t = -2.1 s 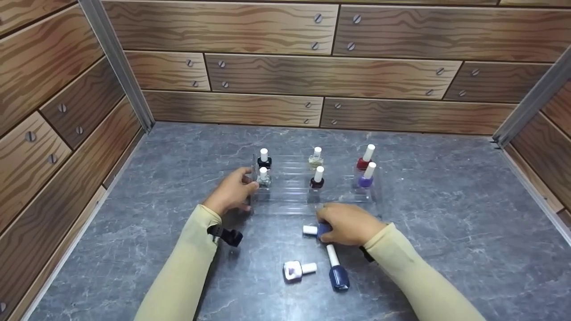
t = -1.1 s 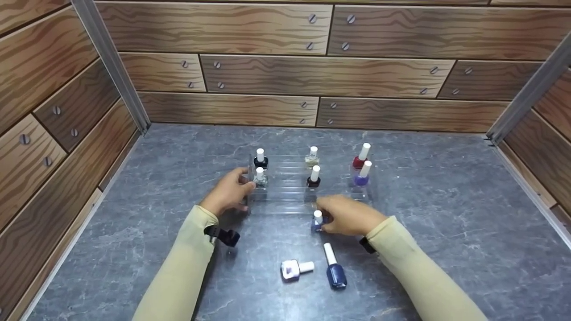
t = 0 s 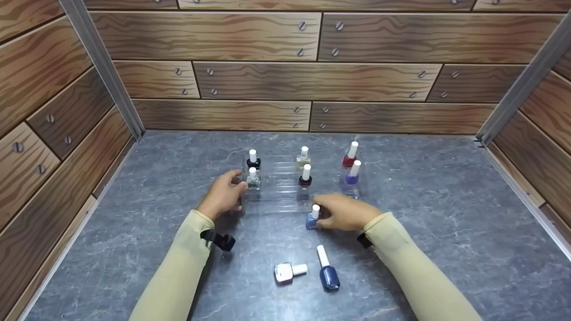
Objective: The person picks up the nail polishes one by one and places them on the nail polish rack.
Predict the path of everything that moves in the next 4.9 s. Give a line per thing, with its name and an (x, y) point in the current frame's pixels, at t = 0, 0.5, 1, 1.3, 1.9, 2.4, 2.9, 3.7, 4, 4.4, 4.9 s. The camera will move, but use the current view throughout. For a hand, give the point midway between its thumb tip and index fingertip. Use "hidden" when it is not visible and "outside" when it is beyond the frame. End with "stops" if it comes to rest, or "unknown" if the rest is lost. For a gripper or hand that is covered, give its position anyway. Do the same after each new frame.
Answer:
light blue nail polish bottle: (313, 218) (329, 198) (358, 190) (356, 191) (352, 195) (357, 197) (357, 198) hidden hidden hidden hidden
right hand: (325, 223) (339, 204) (366, 194) (366, 195) (362, 200) (361, 199) (363, 193) (355, 205) (354, 205) (352, 207) (347, 211)

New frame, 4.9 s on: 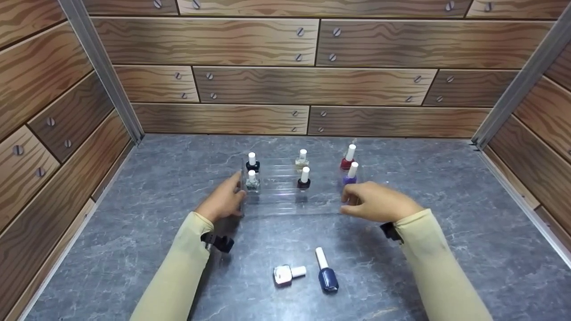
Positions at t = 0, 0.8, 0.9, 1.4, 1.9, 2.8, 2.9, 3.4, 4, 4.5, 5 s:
navy blue nail polish bottle: (327, 275) (327, 275) (327, 275) (323, 256) (321, 249) (322, 222) (322, 222) (316, 222) (307, 189) (323, 178) (322, 175)
right hand: (346, 213) (328, 255) (327, 256) (319, 241) (329, 248) (335, 224) (334, 225) (328, 226) (316, 202) (331, 189) (328, 186)

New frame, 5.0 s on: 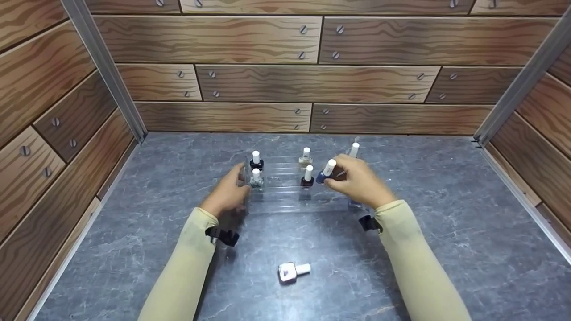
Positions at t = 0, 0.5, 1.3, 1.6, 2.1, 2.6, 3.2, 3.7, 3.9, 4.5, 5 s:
navy blue nail polish bottle: (326, 174) (320, 177) (316, 189) (312, 191) (309, 195) stops
right hand: (332, 184) (327, 187) (324, 197) (321, 200) (317, 203) (318, 203) (335, 198) (330, 204) (329, 206) (328, 209) (322, 211)

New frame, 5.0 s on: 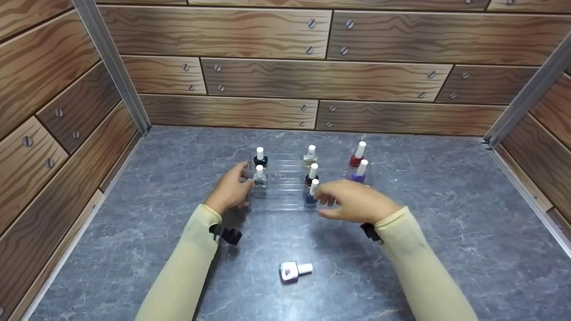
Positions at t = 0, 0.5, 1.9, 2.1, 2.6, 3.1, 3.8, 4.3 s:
square mauve nail polish bottle: (294, 271) (294, 271) (292, 238) (290, 232) (288, 228) (291, 229) (287, 223) (287, 214)
right hand: (326, 211) (301, 239) (299, 243) (298, 236) (293, 231) (296, 234) (294, 236) (298, 224)

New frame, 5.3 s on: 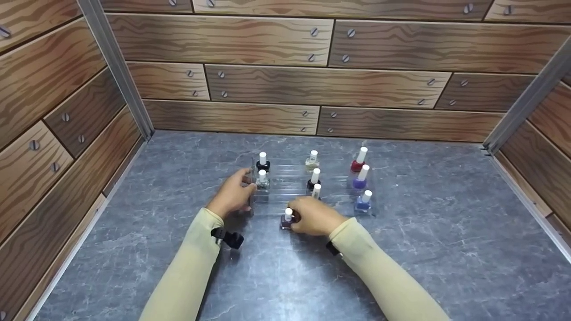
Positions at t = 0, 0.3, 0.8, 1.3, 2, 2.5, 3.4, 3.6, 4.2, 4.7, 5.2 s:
square mauve nail polish bottle: (287, 220) (285, 217) (281, 200) (267, 200) (261, 200) stops
right hand: (300, 225) (299, 225) (292, 209) (280, 203) (274, 205) (274, 204) (372, 172) (378, 170) (386, 187) (384, 192) (386, 196)

